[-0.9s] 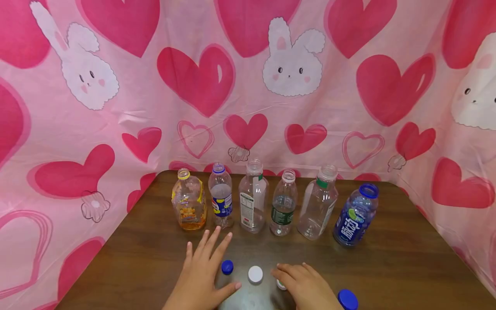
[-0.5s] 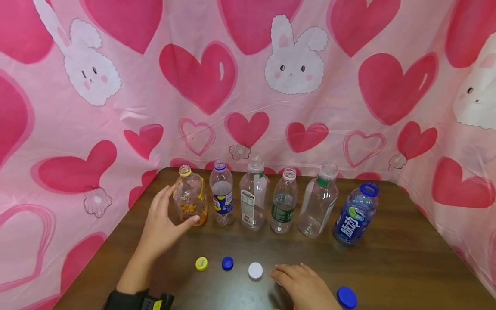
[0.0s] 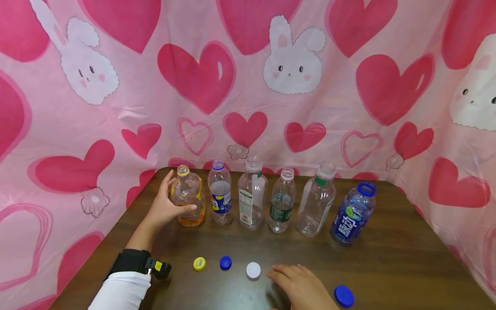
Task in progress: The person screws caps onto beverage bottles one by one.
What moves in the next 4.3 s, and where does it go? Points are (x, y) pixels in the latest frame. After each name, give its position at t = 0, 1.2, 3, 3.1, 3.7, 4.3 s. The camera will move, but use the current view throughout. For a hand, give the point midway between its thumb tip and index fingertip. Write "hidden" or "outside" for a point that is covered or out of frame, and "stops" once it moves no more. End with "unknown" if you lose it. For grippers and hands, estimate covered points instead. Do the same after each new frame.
wide clear bottle with yellow label: (188, 199) (184, 221) hidden (256, 298) (256, 298) (248, 292)
yellow bottle cap: (199, 263) (199, 263) (195, 264) (194, 266) (215, 253) (250, 231)
left hand: (177, 187) (175, 209) unknown
right hand: (264, 299) (264, 298) (188, 270) (186, 272) (185, 272) (241, 237)

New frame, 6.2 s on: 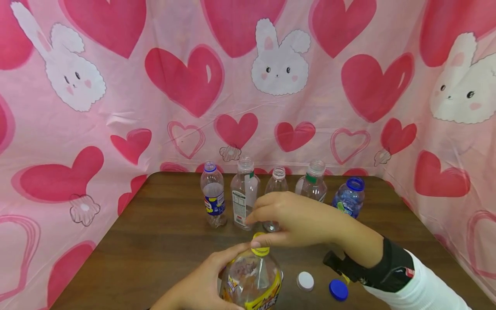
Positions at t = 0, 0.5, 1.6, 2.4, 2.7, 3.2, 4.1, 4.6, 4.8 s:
yellow bottle cap: (260, 240) (262, 247) (263, 249) (262, 250) (262, 252) (258, 241) stops
right hand: (247, 241) (255, 253) (251, 255) (254, 259) (259, 260) (251, 246) stops

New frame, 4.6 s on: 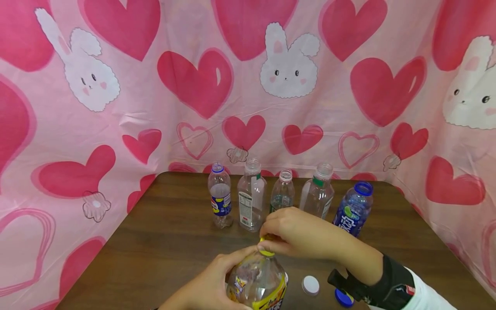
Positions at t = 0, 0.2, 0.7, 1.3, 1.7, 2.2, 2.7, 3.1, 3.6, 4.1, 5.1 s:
wide clear bottle with yellow label: (257, 283) (257, 282) (238, 276) (223, 266) (180, 215) (179, 205) (181, 201) stops
yellow bottle cap: (266, 245) (265, 244) (244, 232) (223, 220) (171, 178) (171, 174) stops
left hand: (255, 278) (254, 276) (235, 267) (215, 252) (172, 203) (171, 194) (174, 192) (172, 190) (190, 192) (212, 185) (215, 188)
right hand: (258, 248) (257, 247) (269, 269) outside (270, 309) outside outside stops

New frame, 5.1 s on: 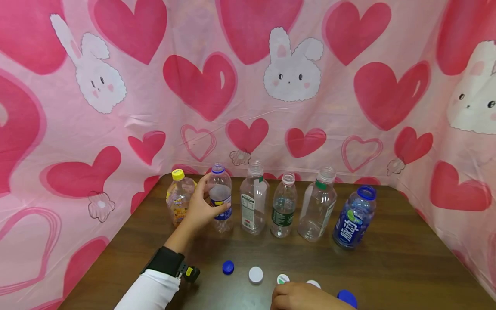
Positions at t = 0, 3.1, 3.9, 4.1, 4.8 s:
slim clear bottle with blue and yellow label: (220, 199) (262, 281) (264, 277) stops
small blue bottle cap: hidden (238, 245) (273, 233) stops
left hand: (218, 189) (260, 280) (263, 271) (265, 271) (266, 268)
right hand: outside (231, 248) (268, 241) stops

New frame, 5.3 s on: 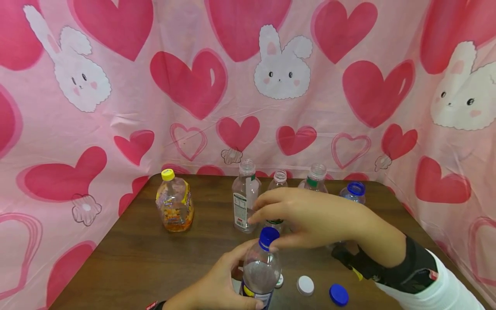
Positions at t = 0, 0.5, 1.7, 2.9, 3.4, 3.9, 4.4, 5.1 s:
slim clear bottle with blue and yellow label: (260, 276) (260, 276) (265, 275) (256, 255) (256, 255) (258, 257) (260, 250) (261, 246)
small blue bottle cap: (269, 237) (269, 239) (273, 238) (264, 214) (263, 213) (266, 216) (265, 210) (268, 206)
left hand: (261, 271) (260, 272) (265, 271) (257, 242) (258, 242) (259, 243) (261, 237) (261, 234)
right hand: (258, 242) (260, 248) (262, 245) (257, 223) (253, 221) (261, 222) (259, 215) (257, 213)

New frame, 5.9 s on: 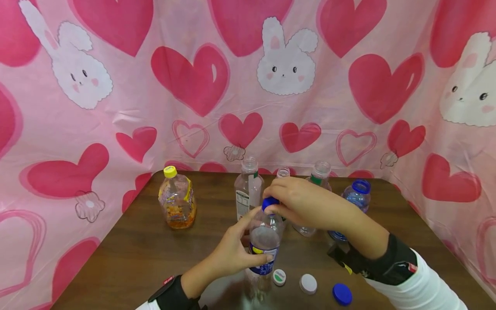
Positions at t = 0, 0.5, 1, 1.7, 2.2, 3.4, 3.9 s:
slim clear bottle with blue and yellow label: (264, 246) (262, 248) (255, 244) (235, 235) (215, 195) (210, 183) (209, 181)
small blue bottle cap: (270, 204) (271, 207) (259, 203) (235, 194) (213, 163) (207, 157) (206, 157)
left hand: (265, 233) (263, 235) (255, 229) (231, 219) (212, 185) (206, 178) (228, 189)
right hand: (264, 210) (263, 213) (264, 217) (265, 306) stops

